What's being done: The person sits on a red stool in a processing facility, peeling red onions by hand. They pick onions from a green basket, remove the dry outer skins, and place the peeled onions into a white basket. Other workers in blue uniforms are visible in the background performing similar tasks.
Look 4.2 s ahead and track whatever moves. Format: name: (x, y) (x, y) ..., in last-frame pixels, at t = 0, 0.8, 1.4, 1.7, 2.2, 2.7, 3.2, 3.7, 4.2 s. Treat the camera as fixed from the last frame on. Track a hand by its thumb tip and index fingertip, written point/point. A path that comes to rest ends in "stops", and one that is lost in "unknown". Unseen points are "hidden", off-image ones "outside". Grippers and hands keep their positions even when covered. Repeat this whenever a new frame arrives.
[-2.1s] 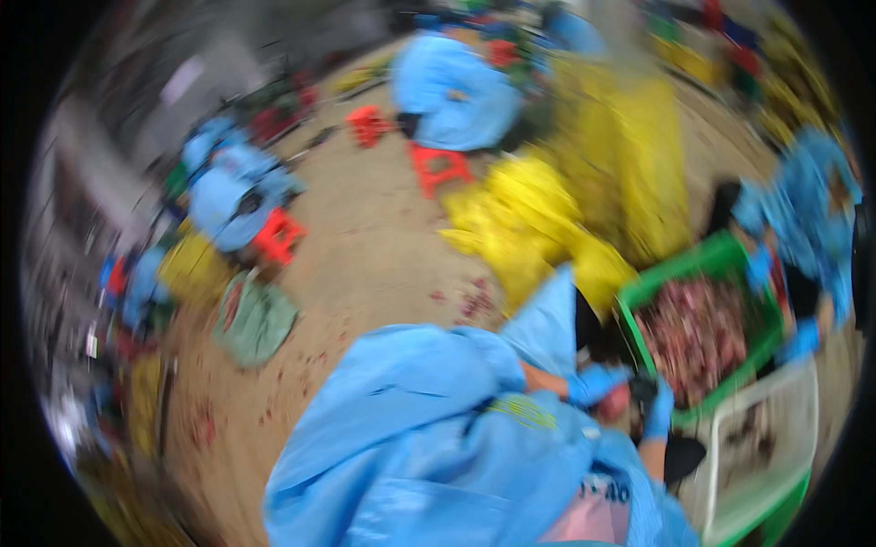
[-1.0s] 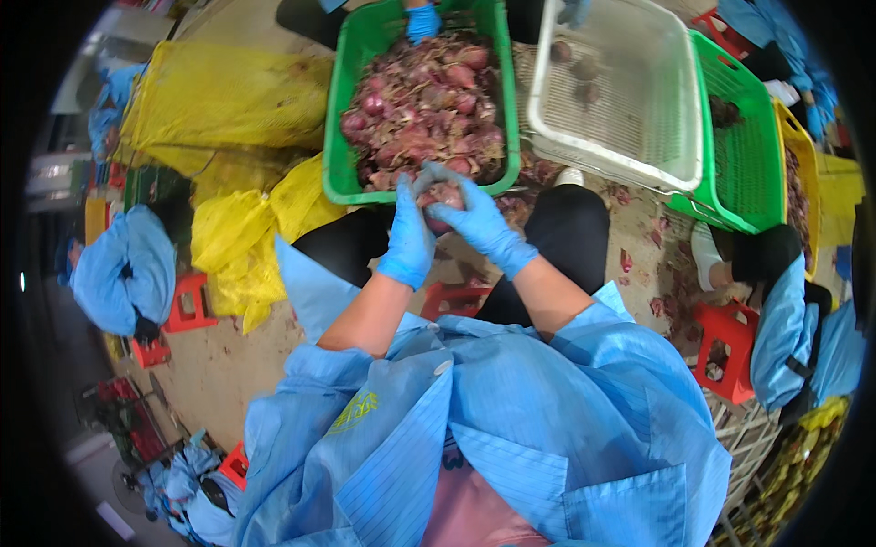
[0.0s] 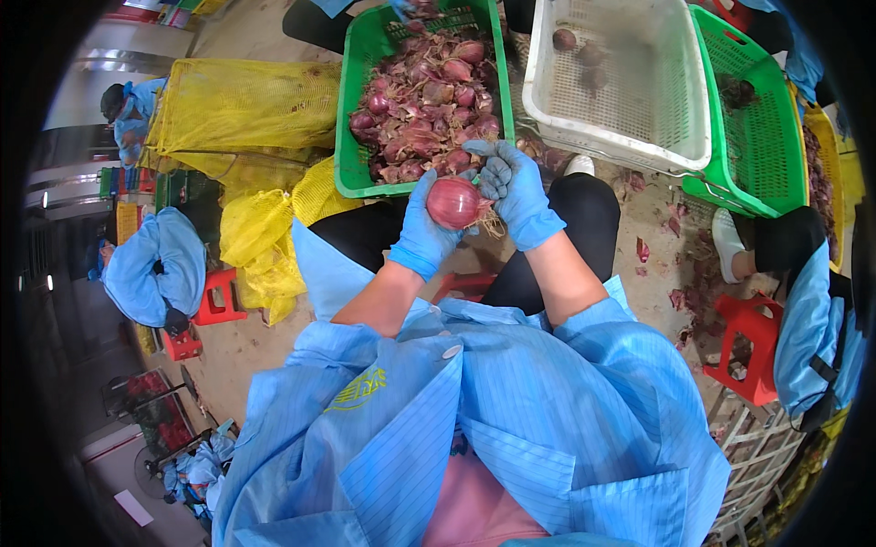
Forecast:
red onion: (453, 202) (450, 200) (448, 206) (434, 224) (421, 235) (385, 177) (429, 196) (438, 213) (427, 223)
left hand: (426, 171)/(462, 171) (449, 181)/(447, 156) (432, 176)/(454, 182) (408, 193)/(440, 200) (400, 206)/(437, 204) (364, 167)/(402, 159) (408, 176)/(442, 171) (433, 192)/(452, 185) (414, 188)/(445, 187)
right hand: (500, 143)/(469, 147) (455, 164)/(448, 170) (576, 188)/(569, 182) (557, 204)/(554, 203) (414, 270)/(405, 205) (361, 210)/(374, 145) (446, 198)/(446, 176) (443, 248)/(440, 248) (449, 223)/(445, 228)

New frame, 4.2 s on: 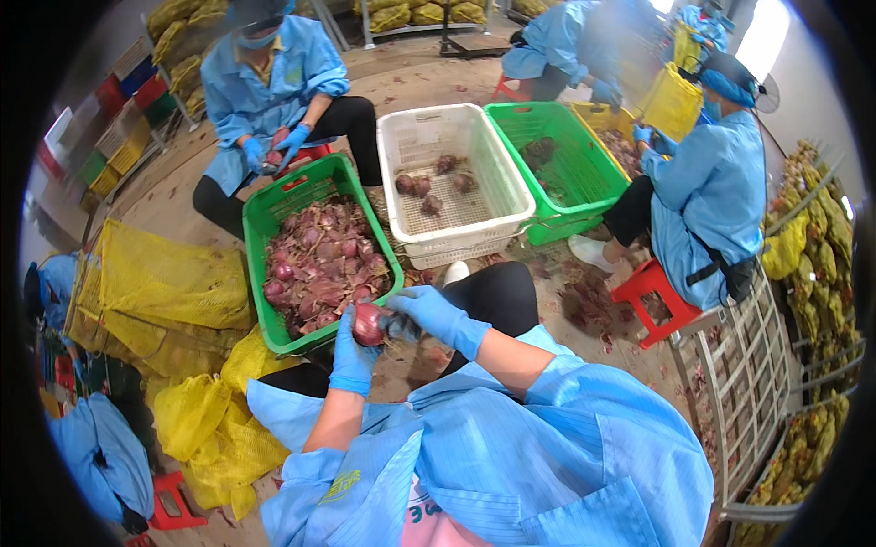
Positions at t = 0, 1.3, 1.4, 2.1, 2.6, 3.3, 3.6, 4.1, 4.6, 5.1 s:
red onion: (367, 324) (237, 235) (222, 235) hidden hidden hidden hidden hidden hidden hidden
red onion: (283, 271) (283, 271) (283, 271) (283, 271) (283, 271) (291, 276) (284, 247) (281, 247) (299, 232) (309, 227)
left hand: (347, 307)/(367, 303) (268, 263)/(277, 253) (269, 259)/(278, 250) (282, 245)/(285, 238) (204, 275)/(214, 258) (207, 284)/(218, 267) (235, 269)/(249, 263) (266, 249)/(266, 235) (278, 246)/(274, 231) (296, 249)/(305, 253)
right hand: (387, 304)/(384, 315) (231, 221)/(230, 231) (217, 217)/(216, 228) (149, 270)/(146, 266) (347, 276)/(352, 267) (301, 284)/(294, 269) (281, 245)/(286, 234) (282, 236)/(288, 232) (314, 202)/(308, 212) (324, 198)/(308, 209)

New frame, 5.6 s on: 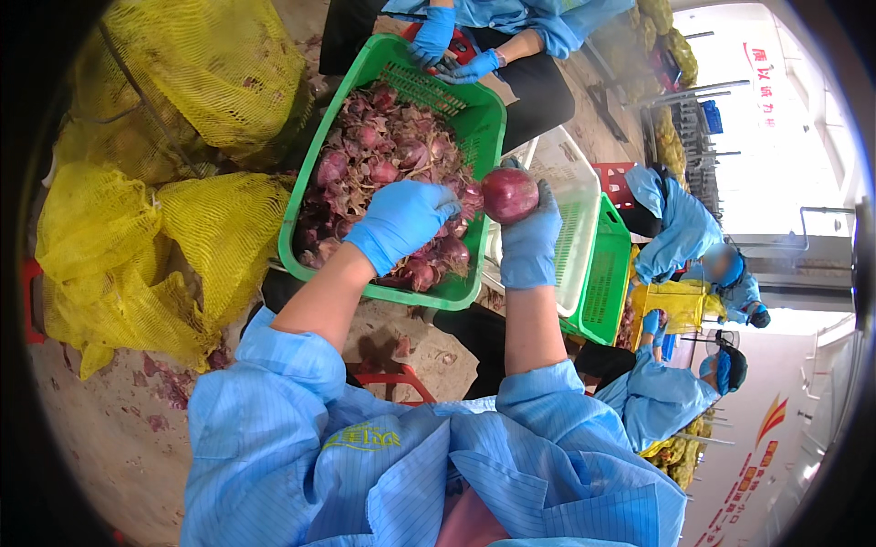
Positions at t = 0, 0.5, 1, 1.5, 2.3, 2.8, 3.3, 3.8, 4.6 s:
red onion: (509, 194) (454, 198) (444, 185) (455, 181) (394, 128) outside hidden hidden hidden
large red onion: hidden hidden hidden hidden hidden hidden hidden (396, 227) (411, 211)
left hand: (455, 208)/(451, 204) (439, 160)/(463, 175) (432, 161)/(438, 153) (427, 165)/(431, 159) (359, 145)/(383, 140) (336, 140)/(362, 129) (323, 135)/(350, 124) (301, 120)/(334, 105) (417, 166)/(423, 162)
right hand: (543, 183)/(516, 161) (460, 185)/(466, 148) (428, 201)/(451, 148) (438, 202)/(459, 154) (426, 111)/(412, 106) outside (182, 28)/(191, 18) (399, 248)/(405, 231) (439, 182)/(424, 182)

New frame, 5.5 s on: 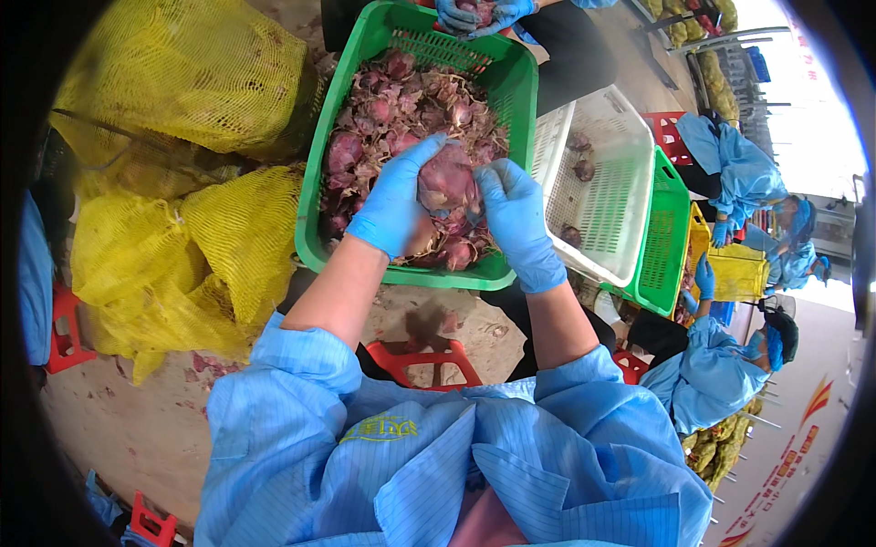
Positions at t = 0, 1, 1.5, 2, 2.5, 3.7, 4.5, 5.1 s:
large red onion: (448, 182) (438, 159) (460, 186) (458, 162) (465, 193) (476, 165) (451, 163) (330, 39)
left hand: (436, 146)/(451, 144) (397, 121)/(429, 123) (448, 147)/(461, 150) (430, 132)/(457, 122) (443, 143)/(471, 152) (476, 170)/(469, 140) (423, 134)/(442, 137) (340, 126)/(374, 113)
right hand: (478, 174)/(473, 177) (454, 194)/(498, 120) (478, 158)/(462, 183) (484, 173)/(490, 144) (498, 156)/(492, 162) (458, 184)/(475, 149) (424, 197)/(454, 140) (312, 24)/(299, 26)

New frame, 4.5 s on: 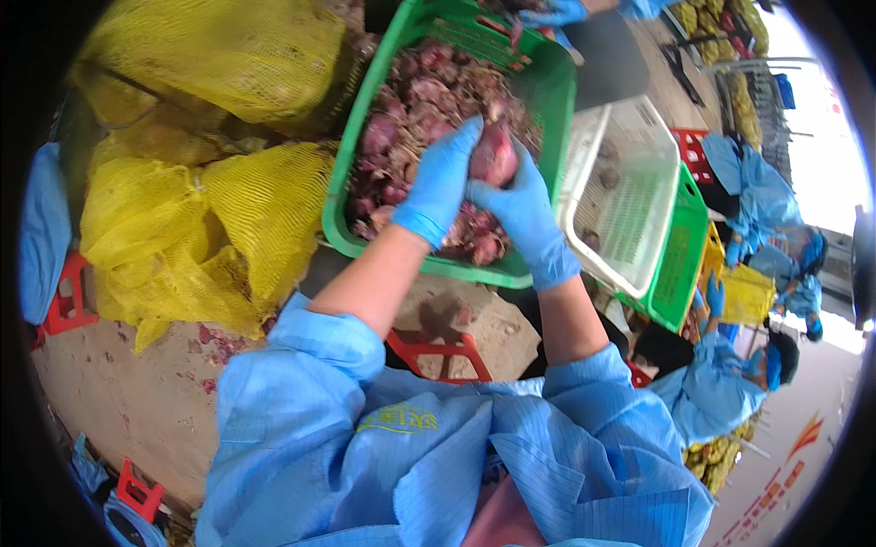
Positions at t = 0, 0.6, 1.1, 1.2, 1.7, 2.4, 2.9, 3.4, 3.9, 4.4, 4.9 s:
large red onion: (491, 156) (364, 8) hidden hidden hidden hidden hidden hidden hidden hidden hidden
red onion: hidden hidden hidden hidden (422, 229) (506, 185) (499, 146) (505, 153) (480, 161) (516, 160) (498, 176)
left hand: (475, 123)/(490, 129) (390, 104)/(425, 96) (356, 90)/(379, 80) (321, 94)/(356, 74) (326, 92)/(372, 72) (482, 142)/(492, 146) (497, 121)/(495, 119) (496, 121)/(492, 117) (477, 132)/(492, 138) (509, 133)/(501, 135) (485, 125)/(503, 140)
right hand: (469, 185)/(501, 133) outside outside (290, 6)/outside (430, 236)/(432, 216) (529, 162)/(512, 161) (533, 140)/(538, 130) (536, 143)/(526, 140) (559, 145)/(551, 135) (527, 166)/(528, 155) (571, 145)/(555, 142)

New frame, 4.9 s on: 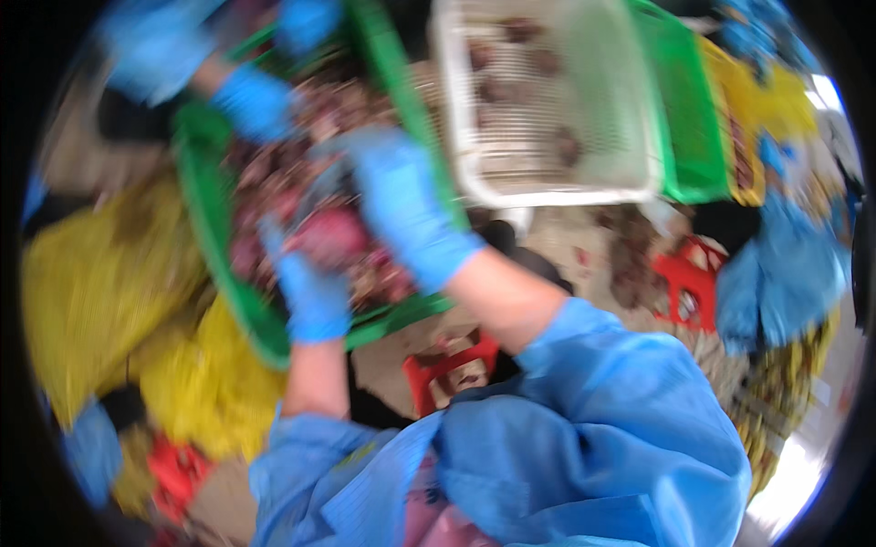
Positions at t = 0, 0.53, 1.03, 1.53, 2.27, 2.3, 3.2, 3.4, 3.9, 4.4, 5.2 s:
red onion: (330, 237) (301, 262) (330, 227) (293, 222) (319, 203) (317, 203) (352, 214) (336, 214) (342, 235) (332, 222) (328, 222)
left hand: (267, 217)/(311, 191) (237, 254)/(271, 206) (280, 220)/(314, 182) (247, 216)/(278, 185) (287, 193)/(324, 181) (286, 192)/(324, 180) (318, 188)/(350, 173) (296, 199)/(325, 177) (310, 196)/(331, 181) (296, 195)/(327, 169) (287, 202)/(314, 184)
right hand: (344, 157)/(329, 169) (296, 252)/(276, 221) (371, 134)/(331, 140) (320, 199)/(332, 169) (328, 216)/(329, 175) (328, 217)/(330, 178) (364, 167)/(352, 158) (345, 205)/(324, 167) (350, 225)/(333, 216) (346, 179)/(349, 165) (337, 257)/(312, 167)

